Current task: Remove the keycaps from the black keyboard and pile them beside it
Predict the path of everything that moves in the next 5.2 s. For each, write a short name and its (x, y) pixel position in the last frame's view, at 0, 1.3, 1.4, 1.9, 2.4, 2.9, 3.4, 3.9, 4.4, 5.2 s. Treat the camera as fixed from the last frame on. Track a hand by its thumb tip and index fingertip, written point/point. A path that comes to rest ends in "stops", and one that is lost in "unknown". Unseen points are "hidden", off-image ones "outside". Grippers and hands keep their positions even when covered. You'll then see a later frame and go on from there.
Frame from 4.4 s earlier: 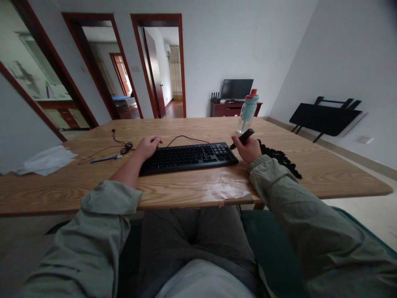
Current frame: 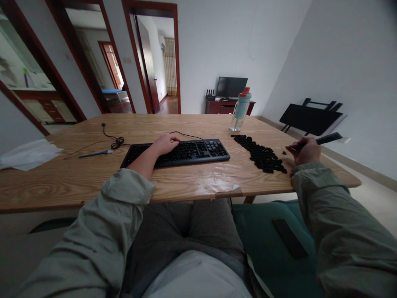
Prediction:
black keycap puller tool: hidden (314, 130) (298, 122) (231, 128) (225, 134) (228, 133) (228, 133) (227, 135) (225, 133) (223, 132)
left hand: (177, 143)/(180, 143) (178, 144)/(180, 144) (178, 144)/(180, 144) (179, 144)/(181, 144) (179, 144)/(182, 145) (188, 146)/(192, 145) (213, 151)/(216, 150) (212, 150)/(213, 149) (211, 150)/(212, 148) (206, 149)/(208, 148)

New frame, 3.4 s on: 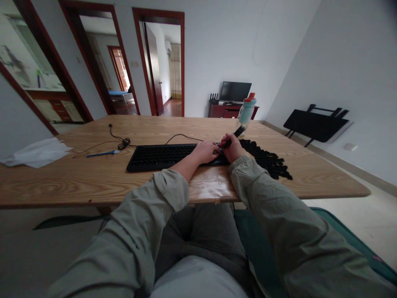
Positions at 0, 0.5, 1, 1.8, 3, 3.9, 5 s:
black keycap puller tool: (233, 137) (232, 139) (230, 137) (228, 135) (245, 131) (249, 153) hidden
left hand: (218, 155)/(220, 154) (216, 153)/(217, 152) (216, 153)/(216, 152) (210, 152)/(212, 151) (196, 146)/(198, 145) (185, 145)/(188, 146) (184, 146)/(186, 146)
right hand: (226, 133)/(227, 139) (222, 142)/(224, 143) (223, 144)/(221, 143) (218, 135)/(220, 141) (236, 126)/(236, 132) (241, 157)/(237, 154) unknown

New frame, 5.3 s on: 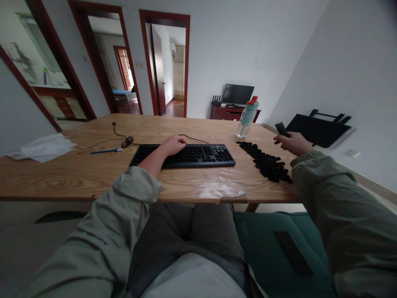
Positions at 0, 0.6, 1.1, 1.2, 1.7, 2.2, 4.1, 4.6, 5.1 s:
black keycap puller tool: hidden (237, 133) (231, 138) (230, 138) (229, 137) (231, 141) (224, 130) (214, 151) (288, 141)
left hand: (185, 145)/(186, 146) (167, 139)/(168, 139) (154, 140)/(154, 141) (154, 140)/(154, 141) stops

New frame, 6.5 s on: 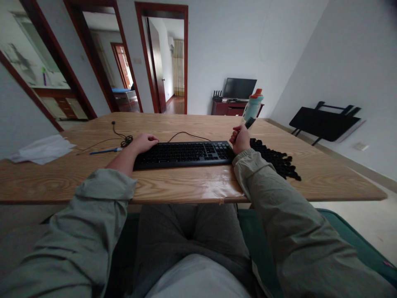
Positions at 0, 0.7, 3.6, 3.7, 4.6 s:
black keycap puller tool: (244, 128) (242, 133) hidden (241, 133) (232, 128)

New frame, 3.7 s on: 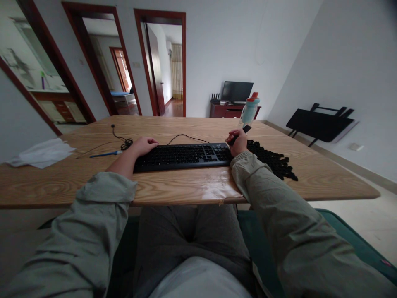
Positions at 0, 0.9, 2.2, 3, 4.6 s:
black keycap puller tool: (239, 135) (230, 130) (236, 129) (230, 129) hidden
right hand: (235, 128)/(234, 134) (221, 129)/(223, 135) (228, 123)/(226, 129) (218, 132)/(218, 132) unknown

